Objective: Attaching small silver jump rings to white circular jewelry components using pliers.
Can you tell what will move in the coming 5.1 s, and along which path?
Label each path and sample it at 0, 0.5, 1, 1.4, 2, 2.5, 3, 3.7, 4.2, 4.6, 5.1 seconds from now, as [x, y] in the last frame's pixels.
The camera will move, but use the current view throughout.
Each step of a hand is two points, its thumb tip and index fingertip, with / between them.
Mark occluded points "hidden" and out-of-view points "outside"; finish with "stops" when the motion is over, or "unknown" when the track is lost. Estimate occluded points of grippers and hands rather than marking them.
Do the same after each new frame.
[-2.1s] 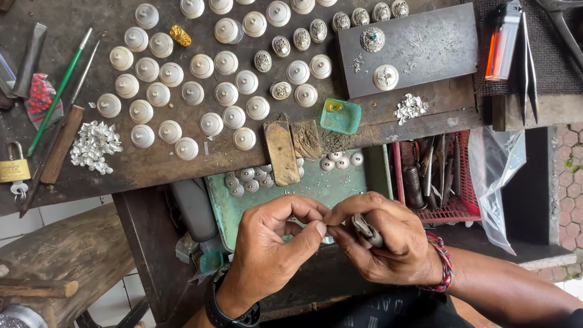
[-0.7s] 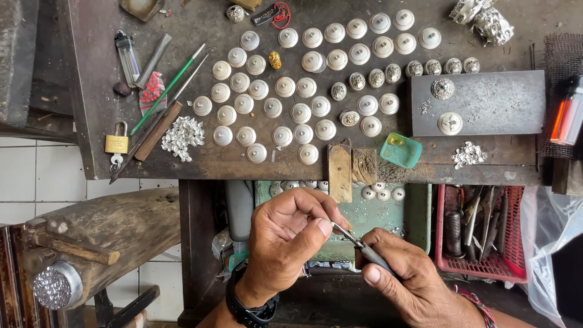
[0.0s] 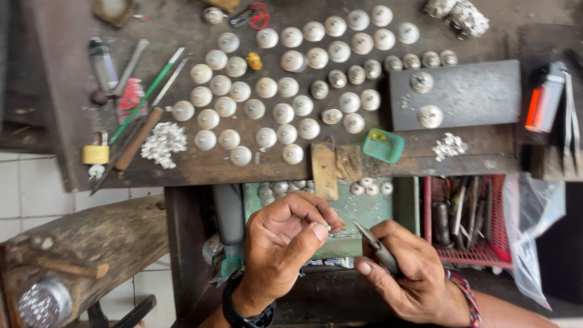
gray-handled pliers: [381, 251] [423, 250] [417, 237] [377, 244] [356, 250] [356, 250] [357, 252] [409, 259] [410, 243] [409, 259] [356, 250]
tiny silver wire piece: [329, 227] [380, 244] [377, 241] [338, 229] [320, 222] [319, 223] [320, 223] [378, 246] [371, 241] [363, 244] [320, 220]
left hand: [323, 225]/[325, 231] [376, 243]/[371, 248] [371, 241]/[370, 242] [336, 232]/[333, 233] [314, 226]/[312, 230] [315, 226]/[311, 229] [315, 226]/[311, 232] [375, 248]/[374, 253] [368, 244]/[366, 238] [357, 242]/[358, 246] [313, 222]/[314, 226]
right hand: [361, 263]/[375, 262] [387, 254]/[425, 234] [385, 244]/[416, 260] [373, 262]/[366, 266] [356, 268]/[344, 267] [356, 267]/[346, 270] [355, 268]/[369, 273] [392, 256]/[398, 252] [383, 242]/[409, 256] [371, 248]/[402, 263] [354, 267]/[344, 266]

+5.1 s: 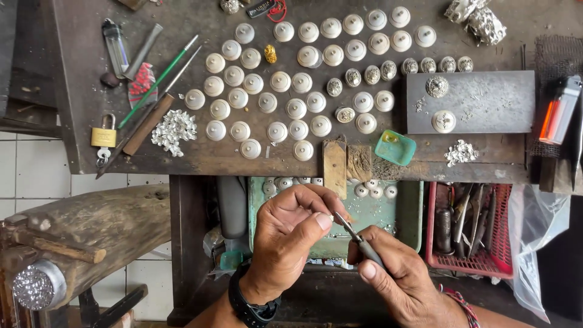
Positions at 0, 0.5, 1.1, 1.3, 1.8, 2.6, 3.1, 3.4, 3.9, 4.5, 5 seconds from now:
gray-handled pliers: [366, 249] [362, 250] [361, 250] [365, 250] [432, 250] [441, 243] [426, 272] [471, 233] [543, 140] [474, 208] [436, 225]
tiny silver wire piece: [332, 217] [330, 217] [330, 217] [331, 217] [384, 253] [384, 265] hidden hidden hidden hidden hidden
left hand: [327, 217]/[328, 222] [325, 218]/[324, 221] [324, 219]/[325, 223] [325, 220]/[325, 223] [367, 252]/[368, 258] [369, 255]/[378, 263] [368, 242]/[377, 241] [371, 244]/[371, 229] [362, 232]/[359, 220] [395, 250]/[392, 247] [271, 166]/[284, 152]
right hand: [365, 265]/[352, 265] [361, 266]/[351, 269] [358, 267]/[357, 269] [361, 267]/[361, 271] [389, 260]/[425, 282] [400, 275]/[427, 290] [414, 277]/[426, 281] [451, 229]/[468, 248] [507, 156]/[504, 165] [438, 209]/[459, 234] [417, 228]/[445, 247]

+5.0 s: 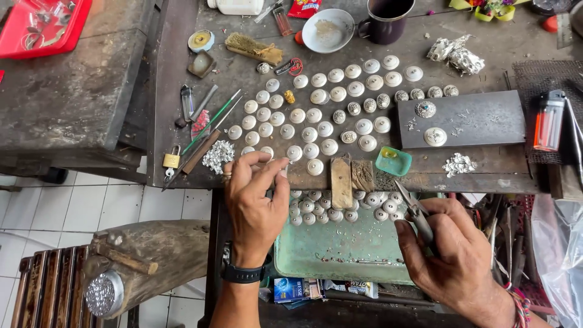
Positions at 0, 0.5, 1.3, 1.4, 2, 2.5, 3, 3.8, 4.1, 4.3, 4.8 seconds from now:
gray-handled pliers: [419, 219] [423, 216] [419, 248] [409, 250] [413, 238] [407, 223] [365, 248] [363, 249] [363, 250] [365, 251] [398, 245]
tiny silver wire piece: hidden hidden [371, 231] [377, 232] [390, 240] [367, 232] [335, 214] [337, 217] [336, 216] [337, 217] [360, 232]
left hand: [279, 172]/[288, 160] [294, 180]/[299, 177] [365, 232]/[368, 229] [368, 236]/[373, 233] [382, 241]/[383, 232] [364, 232]/[364, 234] [328, 214]/[326, 218] [328, 216]/[326, 220] [328, 215]/[326, 220] [328, 214]/[326, 218] [357, 233]/[357, 238]
right hand: [402, 222]/[429, 239] [407, 219]/[434, 233] [398, 248]/[426, 256] [398, 250]/[417, 254] [398, 242]/[403, 244] [391, 242]/[405, 255] [362, 261]/[352, 266] [360, 263]/[357, 270] [359, 263]/[360, 270] [360, 264]/[367, 272] [377, 252]/[383, 250]

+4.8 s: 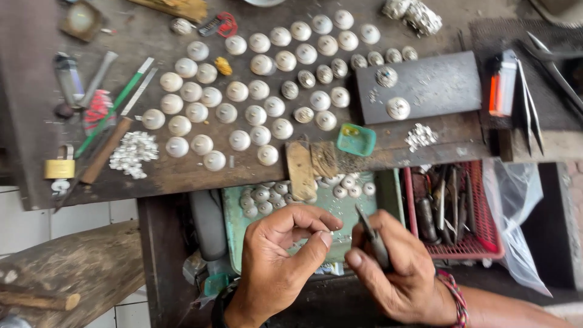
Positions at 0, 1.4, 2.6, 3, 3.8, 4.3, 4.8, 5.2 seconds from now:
gray-handled pliers: [375, 241] [344, 243] [347, 244] [389, 250] [387, 228] [339, 247] stops
tiny silver wire piece: [332, 233] [301, 220] [297, 219] [353, 243] [358, 240] [296, 219] stops
left hand: [328, 234]/[328, 241] [293, 221]/[295, 225] [293, 221]/[291, 225] [349, 243]/[349, 246] [352, 239]/[350, 244] [290, 224]/[290, 228] stops
right hand: [354, 254]/[358, 248] [344, 262]/[331, 264] [344, 261]/[357, 268] [360, 251]/[395, 258] [361, 241]/[389, 254] [343, 267]/[328, 267] [337, 266]/[325, 268] [338, 266]/[328, 268]

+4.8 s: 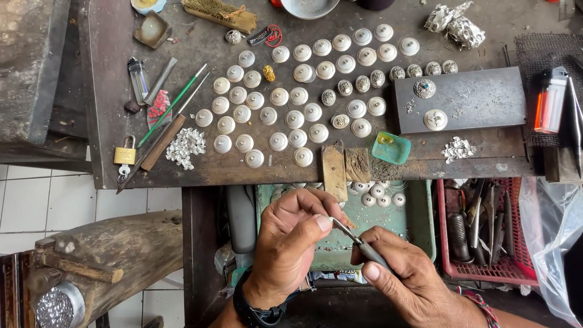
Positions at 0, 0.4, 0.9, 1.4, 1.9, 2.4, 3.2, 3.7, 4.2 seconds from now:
gray-handled pliers: [367, 250] [367, 248] [367, 248] [377, 251] [433, 254] [430, 249] [370, 252] stops
tiny silver wire piece: [332, 219] [331, 218] [331, 218] [332, 221] [391, 246] [389, 244] [336, 218] stops
left hand: [326, 222]/[326, 225] [326, 222]/[326, 225] [326, 224]/[324, 225] [328, 224]/[327, 227] [387, 245]/[384, 248] [384, 240]/[383, 244] [331, 220]/[332, 224] stops
right hand: [367, 266]/[353, 269] [368, 266]/[356, 269] [367, 265]/[370, 273] [376, 268]/[381, 274] [399, 255]/[432, 260] [398, 247]/[411, 254] [371, 270]/[359, 277] [369, 268]/[363, 272] [367, 270]/[377, 277]

